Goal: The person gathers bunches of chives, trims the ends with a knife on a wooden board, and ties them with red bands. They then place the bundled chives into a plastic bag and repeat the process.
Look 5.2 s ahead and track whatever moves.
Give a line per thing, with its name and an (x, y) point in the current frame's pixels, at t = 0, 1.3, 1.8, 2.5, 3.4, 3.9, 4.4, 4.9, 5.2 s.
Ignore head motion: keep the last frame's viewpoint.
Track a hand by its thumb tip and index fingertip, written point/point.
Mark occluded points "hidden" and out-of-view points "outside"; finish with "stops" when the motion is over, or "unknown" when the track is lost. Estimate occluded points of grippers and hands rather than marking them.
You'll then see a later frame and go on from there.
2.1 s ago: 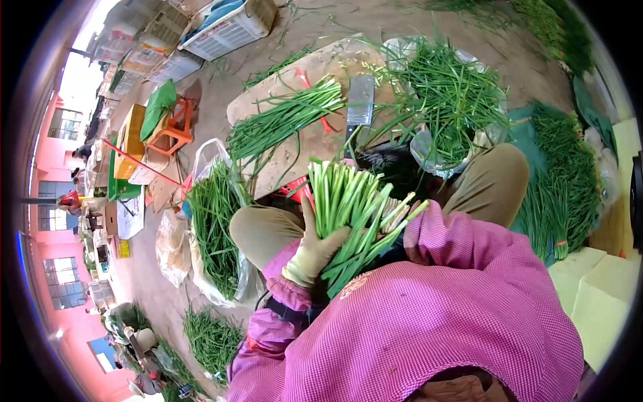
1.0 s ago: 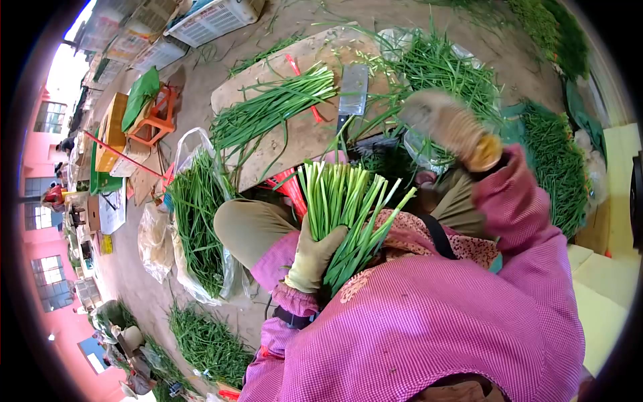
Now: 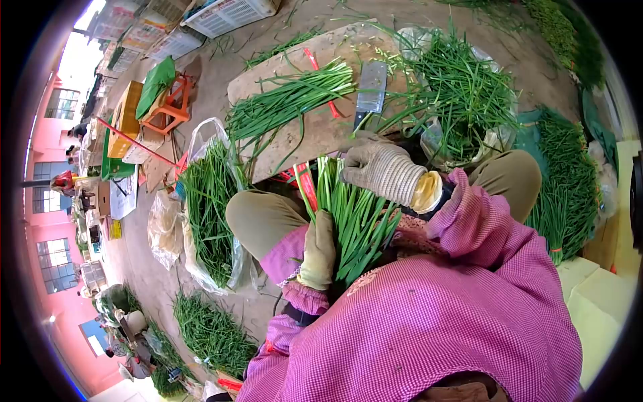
bunch of green chives: (354, 216) (363, 213) (359, 214) (364, 221) (367, 220) (365, 221) (360, 220) (356, 220) (353, 223)
left hand: (323, 211)/(339, 206) (328, 213)/(343, 220) (326, 217)/(340, 225) (333, 220)/(342, 226) (345, 222)/(343, 213) (333, 220)/(346, 226) (335, 219)/(341, 209) (337, 224)/(348, 217) (338, 224)/(348, 216)
right hand: (344, 170)/(356, 169) (364, 143)/(362, 132) (403, 61)/(409, 60) (345, 172)/(350, 169) (411, 72)/(419, 69) (336, 183)/(332, 161) (401, 134)/(394, 137) (374, 169)/(368, 166) (367, 197)/(372, 179)

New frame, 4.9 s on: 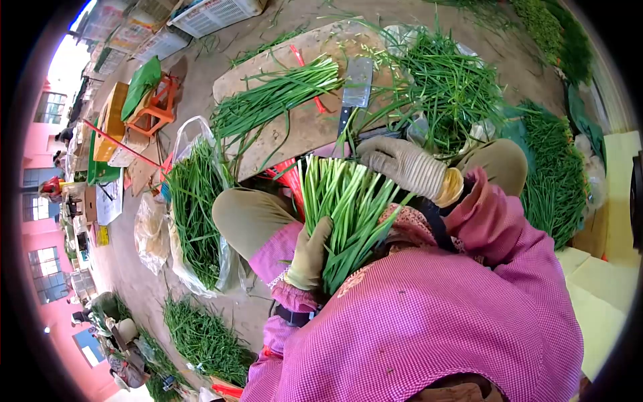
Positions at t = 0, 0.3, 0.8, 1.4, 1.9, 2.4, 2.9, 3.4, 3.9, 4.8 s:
left hand: (326, 217)/(336, 210) (327, 217)/(336, 209) (341, 219)/(340, 205) (331, 215)/(332, 204) (314, 211)/(329, 206) (319, 212)/(334, 206) (348, 225)/(343, 207) (339, 219)/(342, 210) (332, 217)/(342, 214) (352, 228)/(343, 203)
right hand: (362, 158)/(356, 157) (356, 188)/(360, 171) (351, 159)/(349, 150) (426, 89)/(426, 83) (362, 200)/(354, 180) (356, 199)/(356, 193) (353, 203)/(349, 200) (416, 77)/(426, 63) (340, 147)/(329, 136) (376, 190)/(352, 170)

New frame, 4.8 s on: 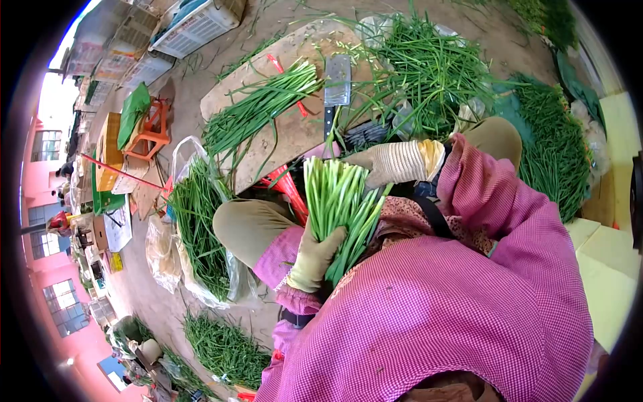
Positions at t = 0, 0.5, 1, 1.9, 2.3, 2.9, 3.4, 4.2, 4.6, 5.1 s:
bunch of green chives: (340, 211) (335, 217) (333, 218) (328, 223) (332, 218) (319, 214) (297, 227) (295, 230) (297, 227) (306, 228)
left hand: (343, 228)/(333, 204) (317, 222)/(330, 214) (314, 221)/(332, 214) (312, 219)/(329, 214) (305, 219)/(324, 212) (340, 245)/(316, 202) (285, 232)/(307, 220) (271, 238)/(305, 217) (281, 242)/(312, 229) (284, 231)/(315, 221)
right hand: (363, 187)/(338, 170) (353, 179)/(347, 177) (444, 46)/(446, 41) (333, 203)/(336, 185) (388, 84)/(387, 74) (321, 212)/(333, 209) (321, 206)/(322, 210) (313, 210)/(327, 214) (328, 141)/(334, 136) (317, 186)/(312, 181)

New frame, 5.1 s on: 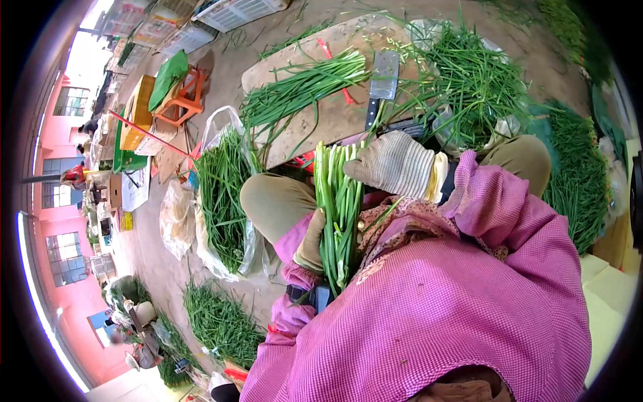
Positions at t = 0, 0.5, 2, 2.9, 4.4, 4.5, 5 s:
bunch of green chives: (340, 209) (335, 209) (326, 207) (360, 192) (312, 198) (313, 199) (329, 192)
left hand: (318, 208)/(350, 204) (310, 199)/(344, 197) (312, 192)/(331, 184) (347, 199)/(376, 203) (301, 199)/(325, 196) (299, 198)/(325, 198) (320, 203)/(346, 194)
right hand: (361, 168)/(357, 162) (412, 119)/(410, 105) (367, 225)/(350, 180) (385, 99)/(377, 88) (406, 144)/(427, 165) (402, 165)/(423, 190) (355, 181)/(343, 180)

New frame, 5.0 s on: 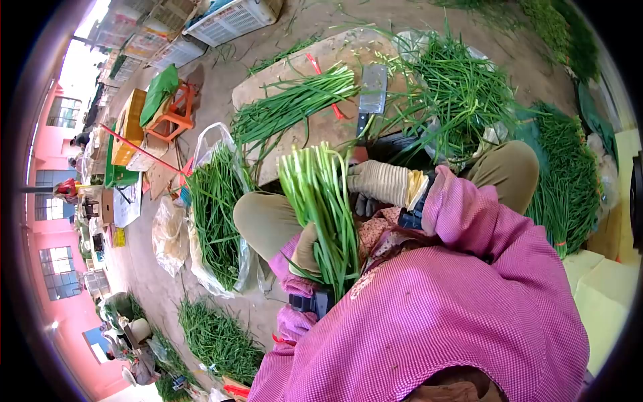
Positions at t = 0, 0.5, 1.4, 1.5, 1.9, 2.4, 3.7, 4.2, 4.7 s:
bunch of green chives: (323, 209) (325, 208) (328, 214) (332, 214) (339, 215) (342, 210) (345, 214) (356, 217) (449, 50)
left hand: (315, 220)/(339, 210) (317, 222)/(344, 208) (317, 234)/(348, 220) (320, 235)/(352, 222) (331, 239)/(359, 223) (331, 231)/(360, 222) (352, 239)/(366, 216) (346, 219)/(341, 180) (440, 140)/(451, 92)
right hand: (348, 196)/(336, 196) (351, 154)/(318, 165) (375, 86)/(359, 93) (377, 81)/(362, 95) (398, 82)/(381, 96) (379, 125)/(372, 151) (334, 161)/(319, 153) (332, 159)/(323, 155) outside

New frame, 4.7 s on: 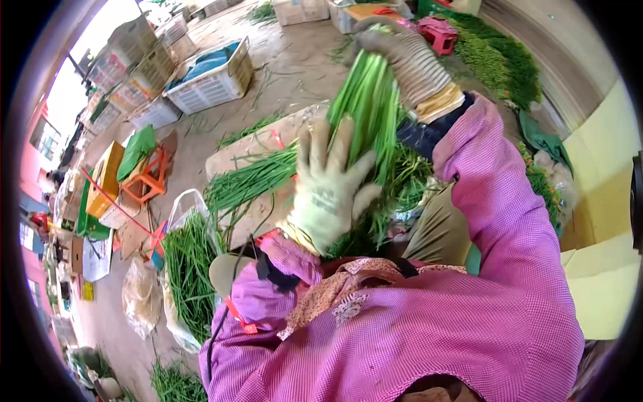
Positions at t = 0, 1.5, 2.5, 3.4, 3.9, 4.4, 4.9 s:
bunch of green chives: (370, 121) (292, 201) (276, 209) (294, 195) (187, 115) (247, 143) (259, 151)
left hand: (371, 184)/(374, 150) (243, 169)/(253, 159) (259, 193)/(275, 176) (291, 185)/(306, 176) (205, 112)/(197, 103) (244, 138)/(239, 123) (265, 147)/(265, 130)
right hand: (363, 36)/(357, 32) (212, 152)/(204, 147) (260, 155)/(264, 146) (257, 147)/(263, 121) (346, 120)/(349, 117) (300, 176)/(306, 175) (366, 113)/(361, 124)

